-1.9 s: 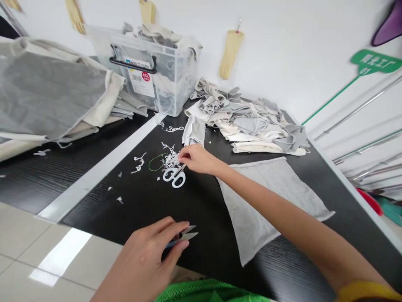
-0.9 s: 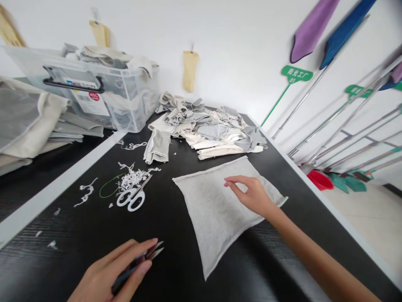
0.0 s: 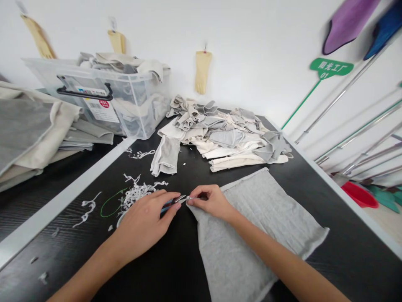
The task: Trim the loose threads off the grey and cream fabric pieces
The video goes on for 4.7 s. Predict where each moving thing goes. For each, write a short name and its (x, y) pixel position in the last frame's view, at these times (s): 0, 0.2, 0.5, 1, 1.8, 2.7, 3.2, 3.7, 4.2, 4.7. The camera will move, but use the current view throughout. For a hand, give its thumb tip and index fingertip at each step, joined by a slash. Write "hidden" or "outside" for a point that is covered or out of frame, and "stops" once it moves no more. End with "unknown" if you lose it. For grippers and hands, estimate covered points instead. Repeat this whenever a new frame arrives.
blue thread snips: (173, 203) (178, 200) (182, 205) (182, 207) (183, 207) (182, 206) (183, 206) (182, 205) (182, 206) (182, 202)
grey rectangular fabric piece: (254, 228) (254, 223) (254, 218) (253, 217) (253, 219) (252, 222) stops
left hand: (178, 204)/(180, 197) (185, 200)/(187, 192) (189, 206)/(192, 194) (192, 205)/(195, 197) (192, 205)/(196, 197) (192, 206)/(197, 197) (193, 206)/(195, 200) (190, 203)/(192, 201) (192, 206)/(194, 201) (188, 201)/(187, 211)
right hand: (186, 204)/(188, 201) (193, 205)/(195, 200) (196, 206)/(200, 199) (196, 207)/(199, 199) (196, 208)/(199, 200) stops

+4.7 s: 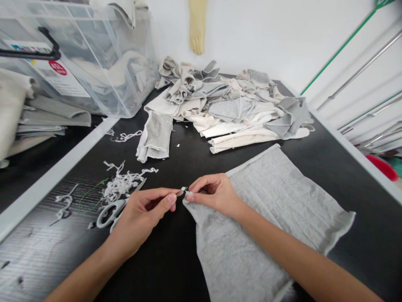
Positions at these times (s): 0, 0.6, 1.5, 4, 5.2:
blue thread snips: (171, 195) (127, 190) (49, 241) hidden (298, 176)
grey rectangular fabric piece: (264, 220) (272, 228) (279, 235) (261, 237) (282, 238)
left hand: (177, 195)/(178, 206) (134, 195)/(139, 183) (86, 233)/(88, 196) unknown
right hand: (187, 204)/(191, 196) (185, 203)/(191, 196) (184, 205)/(189, 195) (324, 194)/(314, 187) (330, 192)/(320, 185)

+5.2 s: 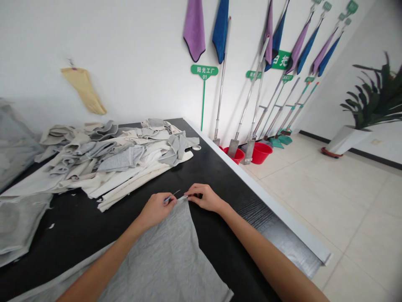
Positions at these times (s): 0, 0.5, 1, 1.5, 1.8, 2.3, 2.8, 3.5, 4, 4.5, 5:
blue thread snips: (171, 196) (171, 199) (174, 198) (181, 192) (185, 191) (186, 192) (186, 192) (186, 194) (184, 193) (186, 194) (185, 197)
grey rectangular fabric piece: (151, 267) (147, 273) (140, 286) (142, 286) (143, 284) (141, 286) (139, 287) (137, 290) (140, 286) (142, 285) (146, 283)
left hand: (175, 199)/(176, 204) (177, 200)/(178, 204) (179, 200)/(182, 194) (184, 196)/(183, 190) (188, 195)/(186, 190) (188, 195)/(185, 192) (189, 195)/(189, 191) (188, 197)/(186, 191) (185, 197)/(184, 189) (187, 197)/(185, 192) (186, 197)/(182, 195)
right hand: (189, 198)/(183, 196) (189, 195)/(188, 198) (189, 191)/(190, 193) (190, 190)/(190, 193) (191, 189)/(191, 193) stops

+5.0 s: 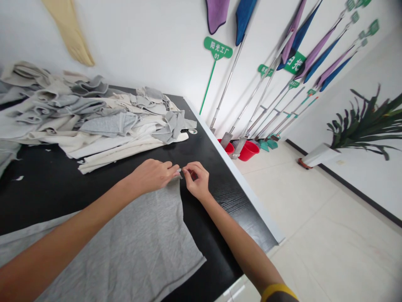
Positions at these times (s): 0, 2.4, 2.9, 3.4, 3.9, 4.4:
blue thread snips: (177, 174) hidden hidden (101, 233) (173, 174) (172, 175)
right hand: (185, 170)/(183, 172) outside (189, 182)/(190, 176) (181, 177)/(179, 178) stops

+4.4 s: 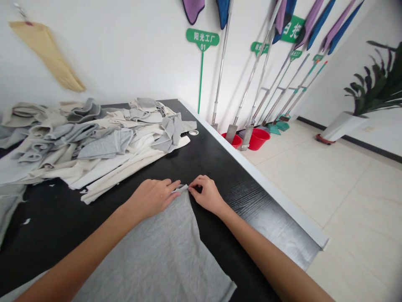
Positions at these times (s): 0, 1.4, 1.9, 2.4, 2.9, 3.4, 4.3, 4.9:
grey rectangular fabric piece: (144, 262) (148, 270) (146, 267) (150, 257) stops
left hand: (178, 193)/(180, 182) (184, 191)/(186, 181) (181, 193)/(186, 182) (181, 189)/(188, 179) (180, 189)/(187, 181) (181, 189)/(188, 180) (188, 188)/(185, 183) (180, 189)/(189, 179)
right hand: (190, 189)/(188, 188) (192, 186)/(190, 189) (190, 186)/(189, 188) (195, 182)/(192, 183) stops

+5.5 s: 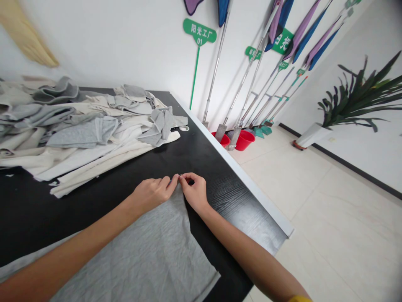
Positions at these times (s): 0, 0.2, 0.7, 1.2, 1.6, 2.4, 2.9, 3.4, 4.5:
blue thread snips: hidden hidden hidden hidden hidden (174, 176) (170, 178) hidden (125, 179)
grey rectangular fabric piece: (132, 253) (132, 252) (133, 253) (131, 252) (129, 251) (135, 230) (134, 232) (133, 232) (66, 297)
left hand: (166, 184)/(176, 177) (167, 183)/(176, 176) (168, 182)/(178, 174) (169, 183)/(177, 176) (168, 183)/(174, 174) (170, 181)/(173, 172) (169, 182)/(173, 174) (171, 179)/(170, 179) (121, 190)/(121, 178)
right hand: (182, 177)/(179, 180) (182, 176)/(179, 180) (181, 176)/(178, 181) (181, 176)/(178, 181) (179, 177)/(177, 181) (180, 175)/(181, 177) (180, 176)/(180, 178) (179, 177)/(180, 179) (190, 170)/(191, 170)

